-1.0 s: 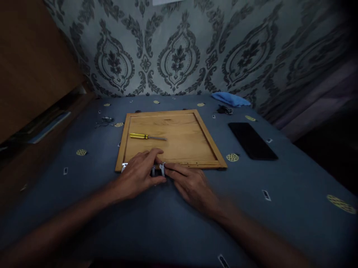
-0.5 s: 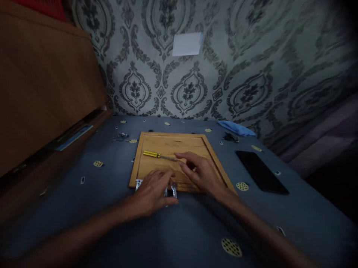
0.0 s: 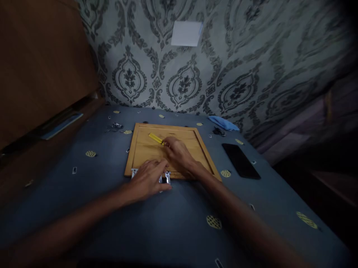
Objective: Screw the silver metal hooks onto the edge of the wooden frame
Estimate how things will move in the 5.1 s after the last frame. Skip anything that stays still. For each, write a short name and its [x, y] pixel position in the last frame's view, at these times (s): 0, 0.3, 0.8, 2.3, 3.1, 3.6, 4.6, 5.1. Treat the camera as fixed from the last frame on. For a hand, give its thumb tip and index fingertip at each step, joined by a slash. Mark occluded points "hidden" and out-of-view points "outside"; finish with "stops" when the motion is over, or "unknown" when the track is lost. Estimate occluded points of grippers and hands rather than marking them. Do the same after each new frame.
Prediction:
yellow-handled screwdriver: [162, 142] [192, 146] [183, 153] [180, 154] [179, 156] [176, 155] [175, 151] [173, 157]
right hand: [165, 146]/[162, 145] [183, 147]/[185, 146] [175, 155]/[178, 158] [173, 157]/[177, 161] [171, 159]/[176, 161] [169, 159]/[175, 162] [176, 158]/[178, 158] [176, 162]/[175, 162]

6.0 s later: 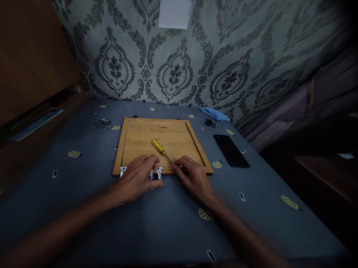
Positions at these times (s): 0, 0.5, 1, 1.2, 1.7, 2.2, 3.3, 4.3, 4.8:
yellow-handled screwdriver: [163, 153] [163, 153] [171, 147] [173, 149] stops
right hand: [174, 163]/[173, 168] [165, 151]/[164, 149] [165, 149]/[166, 146] [165, 149]/[171, 148] [166, 149]/[173, 147] [163, 152]/[170, 150] [164, 152]/[163, 148] [167, 148]/[172, 153] [162, 152]/[169, 155]

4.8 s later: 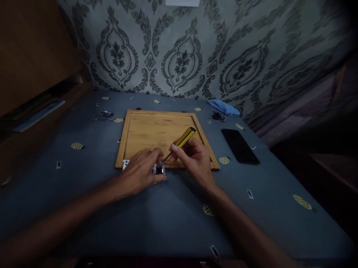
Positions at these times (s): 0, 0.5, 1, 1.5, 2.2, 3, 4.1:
right hand: [167, 145]/[174, 149] [169, 147]/[169, 145] [166, 151]/[168, 146] [163, 152]/[165, 145] [160, 154]/[171, 153] [161, 154]/[171, 157] [162, 157]/[166, 155]

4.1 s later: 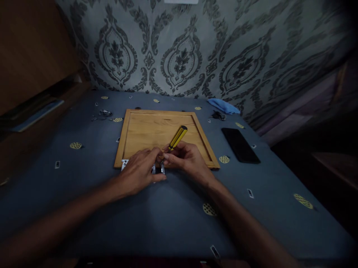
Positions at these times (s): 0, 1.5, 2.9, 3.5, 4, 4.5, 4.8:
yellow-handled screwdriver: [173, 144] [162, 149] [162, 149] [162, 149] [163, 150] [156, 134] [167, 134]
right hand: [161, 156]/[165, 154] [172, 173]/[164, 166] [174, 175]/[160, 170] [173, 174]/[160, 169] stops

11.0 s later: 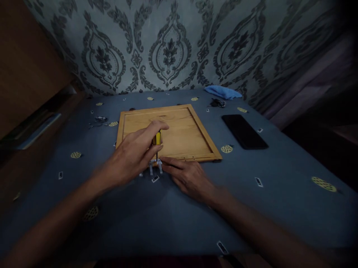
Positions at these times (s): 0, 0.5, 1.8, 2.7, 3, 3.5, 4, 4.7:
yellow-handled screwdriver: [158, 144] [159, 144] [162, 142] [160, 143] [160, 144] [161, 143] [162, 140] [165, 135]
left hand: [159, 143]/[169, 130] [159, 144]/[169, 128] [165, 142]/[176, 131] [160, 143]/[174, 127] [162, 143]/[175, 130] [167, 142]/[174, 125] [168, 141]/[175, 129] [186, 112]/[182, 129]

